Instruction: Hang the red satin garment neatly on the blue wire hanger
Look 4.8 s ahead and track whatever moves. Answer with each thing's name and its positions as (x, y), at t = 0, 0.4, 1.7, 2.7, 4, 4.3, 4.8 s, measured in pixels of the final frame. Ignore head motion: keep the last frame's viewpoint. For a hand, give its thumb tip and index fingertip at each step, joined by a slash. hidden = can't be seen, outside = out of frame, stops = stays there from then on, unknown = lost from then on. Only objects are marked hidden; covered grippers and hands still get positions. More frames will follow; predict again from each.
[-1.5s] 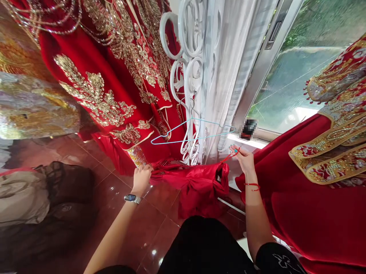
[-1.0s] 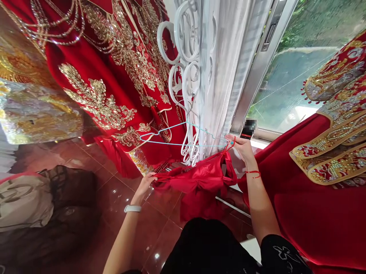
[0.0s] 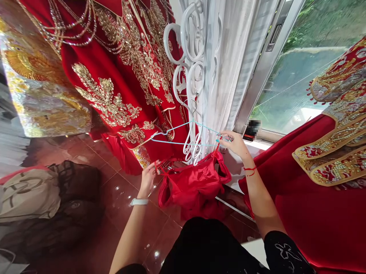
red satin garment: (196, 186) (194, 181) (198, 184) (196, 185) (203, 179) (205, 176) (204, 175)
blue wire hanger: (190, 135) (193, 139) (195, 136) stops
left hand: (157, 165)/(159, 162) (154, 147)/(154, 144) (163, 172)/(162, 173) (173, 149)/(170, 137) (173, 139)/(174, 140) stops
right hand: (219, 140)/(217, 137) (223, 134)/(223, 137) (172, 150)/(171, 150) (175, 153)/(173, 153) (249, 145)/(246, 143) (247, 136)/(246, 132) (229, 135)/(228, 130)

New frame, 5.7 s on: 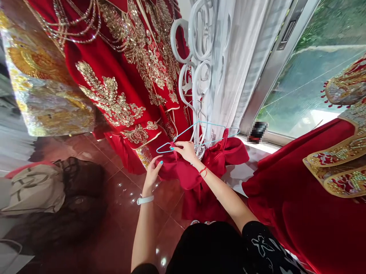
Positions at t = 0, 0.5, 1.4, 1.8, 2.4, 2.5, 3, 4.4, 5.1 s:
red satin garment: (200, 183) (200, 184) (206, 174) (209, 172) (210, 172) (209, 172) (209, 176) (198, 180) (198, 180)
left hand: (163, 161)/(162, 156) (174, 144)/(175, 139) (223, 150)/(226, 140) (225, 146)/(227, 143) (227, 145)/(228, 141) (226, 145)/(227, 141) (221, 143)/(227, 140) (167, 143)/(167, 135) (167, 141)/(166, 139)
right hand: (170, 146)/(170, 148) (175, 149)/(171, 148) (241, 151)/(240, 143) (246, 150)/(248, 151) (249, 131)/(250, 134) (248, 130)/(250, 134) (231, 131)/(230, 134) (229, 138)/(224, 132) (228, 139)/(226, 133)

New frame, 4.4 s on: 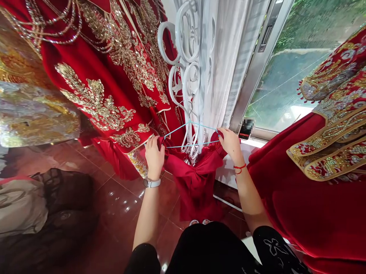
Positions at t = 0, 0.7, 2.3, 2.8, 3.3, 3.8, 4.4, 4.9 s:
red satin garment: (194, 179) (194, 179) (194, 187) (199, 186) stops
blue wire hanger: (190, 135) (190, 136) (189, 135) (189, 135) (186, 135) (186, 140) (189, 142) (193, 143)
left hand: (161, 145)/(160, 137) (161, 143)/(160, 141) (159, 166)/(161, 163) (162, 173)/(163, 170) (159, 173)/(158, 169) (155, 174)/(144, 169) (145, 168)/(144, 164) (154, 147)/(148, 140)
right hand: (221, 136)/(216, 131) (221, 137)/(219, 132) (227, 148)/(226, 154) (230, 146)/(230, 142) (217, 140)/(216, 138) (217, 143)/(215, 140) (220, 138)/(218, 135) (225, 136)/(222, 134)

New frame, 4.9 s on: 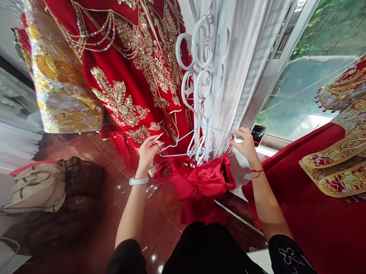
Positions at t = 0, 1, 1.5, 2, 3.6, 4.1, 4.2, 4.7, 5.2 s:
red satin garment: (200, 184) (200, 183) (201, 181) (202, 186) (201, 180) (206, 178) (206, 177) (205, 177) (202, 177)
blue wire hanger: (199, 142) (201, 141) (197, 136) (199, 138) (201, 136) (203, 137) (204, 136) (204, 137) (201, 136)
left hand: (163, 144)/(158, 138) (166, 144)/(163, 133) (170, 155)/(174, 147) (166, 173)/(166, 172) (177, 145)/(177, 145) (178, 143)/(179, 144) (178, 143)/(179, 144) (181, 145)/(181, 148) (177, 146)/(174, 141)
right hand: (232, 140)/(229, 137) (232, 141)/(227, 137) (221, 141)/(217, 135) (175, 152)/(173, 154) (229, 165)/(231, 162) (251, 146)/(250, 144) (250, 141)/(249, 138) (236, 134)/(235, 133) (210, 144)/(207, 138)

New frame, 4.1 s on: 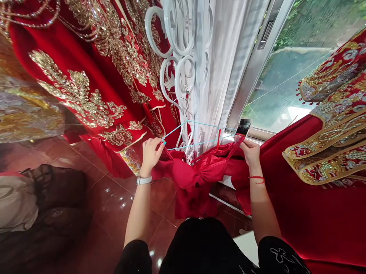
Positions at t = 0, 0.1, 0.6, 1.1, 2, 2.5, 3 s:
red satin garment: (196, 177) (196, 177) (195, 177) (192, 177) (190, 178) (189, 174) (194, 174)
left hand: (164, 143)/(165, 144) (164, 143)/(165, 144) (167, 146)/(168, 148) (162, 147)/(159, 141) (163, 147)/(164, 143) (165, 145)/(164, 139) (215, 141)/(216, 137)
right hand: (239, 141)/(238, 139) (237, 136)/(237, 134) (224, 130)/(223, 129) (198, 142)/(195, 137) (165, 150)/(160, 151) (226, 144)/(229, 135) (233, 145)/(232, 144)

